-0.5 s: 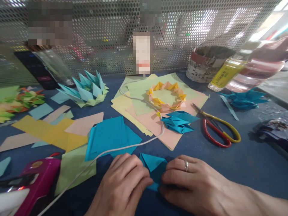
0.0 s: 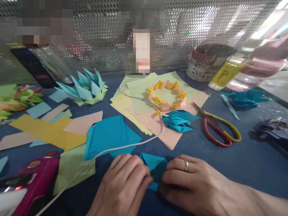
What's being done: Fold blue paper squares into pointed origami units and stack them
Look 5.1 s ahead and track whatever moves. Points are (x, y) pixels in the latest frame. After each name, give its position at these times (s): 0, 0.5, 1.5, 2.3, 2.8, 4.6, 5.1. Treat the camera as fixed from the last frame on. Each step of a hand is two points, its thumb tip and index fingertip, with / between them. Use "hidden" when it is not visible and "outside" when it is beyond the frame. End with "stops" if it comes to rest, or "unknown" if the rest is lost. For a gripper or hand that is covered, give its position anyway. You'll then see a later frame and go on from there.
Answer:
partly folded blue paper square: (154, 171) (154, 170) (151, 172) (150, 177) (149, 176) (151, 176) (152, 178)
left hand: (145, 173)/(147, 181) (146, 172)/(149, 176) (141, 179)/(141, 189) (136, 189)/(136, 195) (139, 182)/(135, 193) unknown
right hand: (174, 190)/(162, 200) (168, 187)/(158, 192) (171, 192)/(155, 188) (160, 182)/(164, 194) (161, 183)/(164, 194) (164, 184)/(163, 189) (183, 155)/(163, 153)

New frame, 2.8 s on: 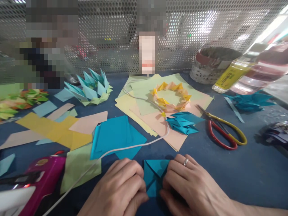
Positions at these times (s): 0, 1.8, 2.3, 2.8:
partly folded blue paper square: (155, 178) (157, 178) (159, 180) (161, 182)
right hand: (167, 184)/(171, 196) (171, 186)/(170, 190) (189, 157)/(170, 155) (177, 182)/(170, 192)

